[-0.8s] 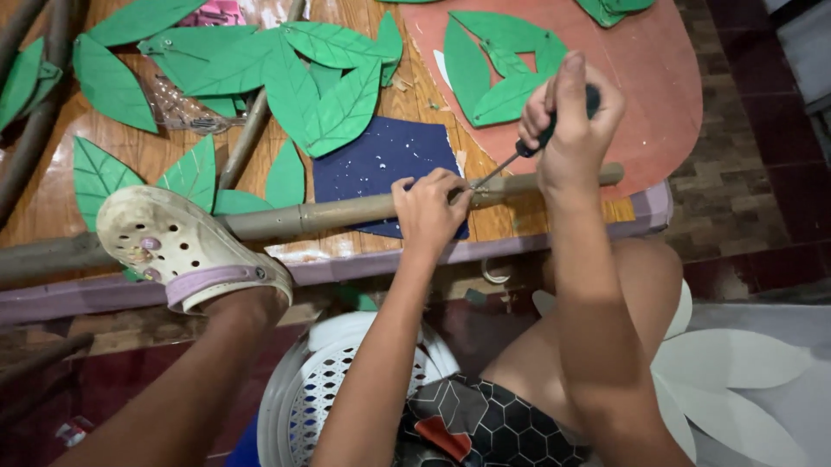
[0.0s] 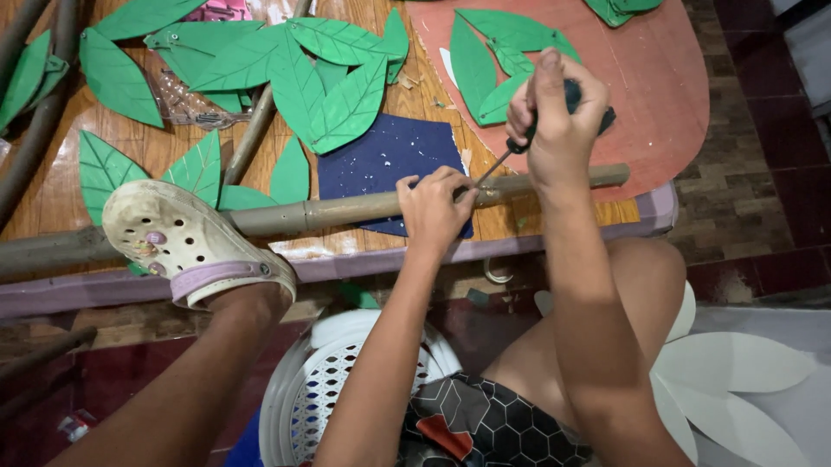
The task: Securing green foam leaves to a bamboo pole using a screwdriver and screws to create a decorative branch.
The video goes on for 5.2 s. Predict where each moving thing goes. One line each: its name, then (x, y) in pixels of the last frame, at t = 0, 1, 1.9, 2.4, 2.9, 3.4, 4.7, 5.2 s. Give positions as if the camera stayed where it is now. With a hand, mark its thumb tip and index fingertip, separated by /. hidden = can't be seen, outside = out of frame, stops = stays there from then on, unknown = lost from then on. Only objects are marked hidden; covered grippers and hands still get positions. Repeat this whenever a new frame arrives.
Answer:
left hand: (470, 189)/(471, 189) (472, 189)/(470, 190) (475, 187)/(472, 184) (469, 186)/(470, 190) (469, 189)/(470, 192) (470, 190)/(472, 188) (514, 151)/(508, 158) (513, 153)/(499, 161)
right hand: (550, 54)/(535, 107) (551, 53)/(537, 109) (538, 54)/(526, 110) (528, 53)/(515, 111) (512, 61)/(505, 117) (523, 52)/(515, 114) (540, 62)/(509, 114) (543, 61)/(513, 117)

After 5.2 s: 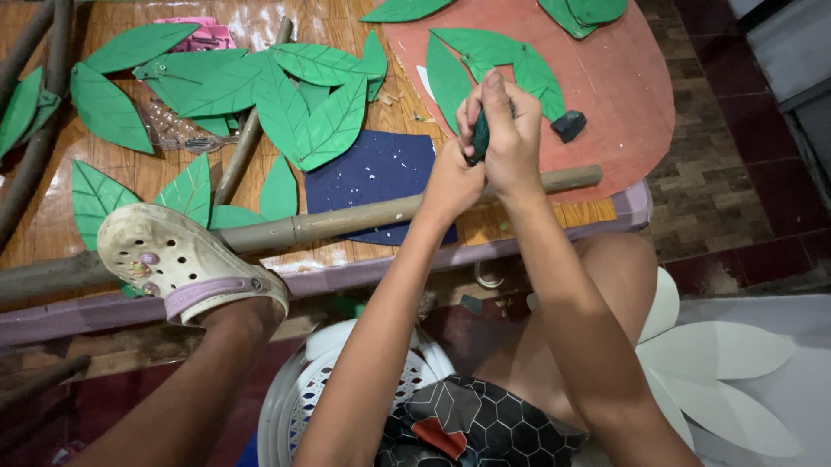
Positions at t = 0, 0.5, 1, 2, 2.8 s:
left hand: (482, 158)/(469, 166) (505, 145)/(482, 170) (504, 157)/(497, 171) (504, 148)/(474, 168) (498, 157)/(481, 171)

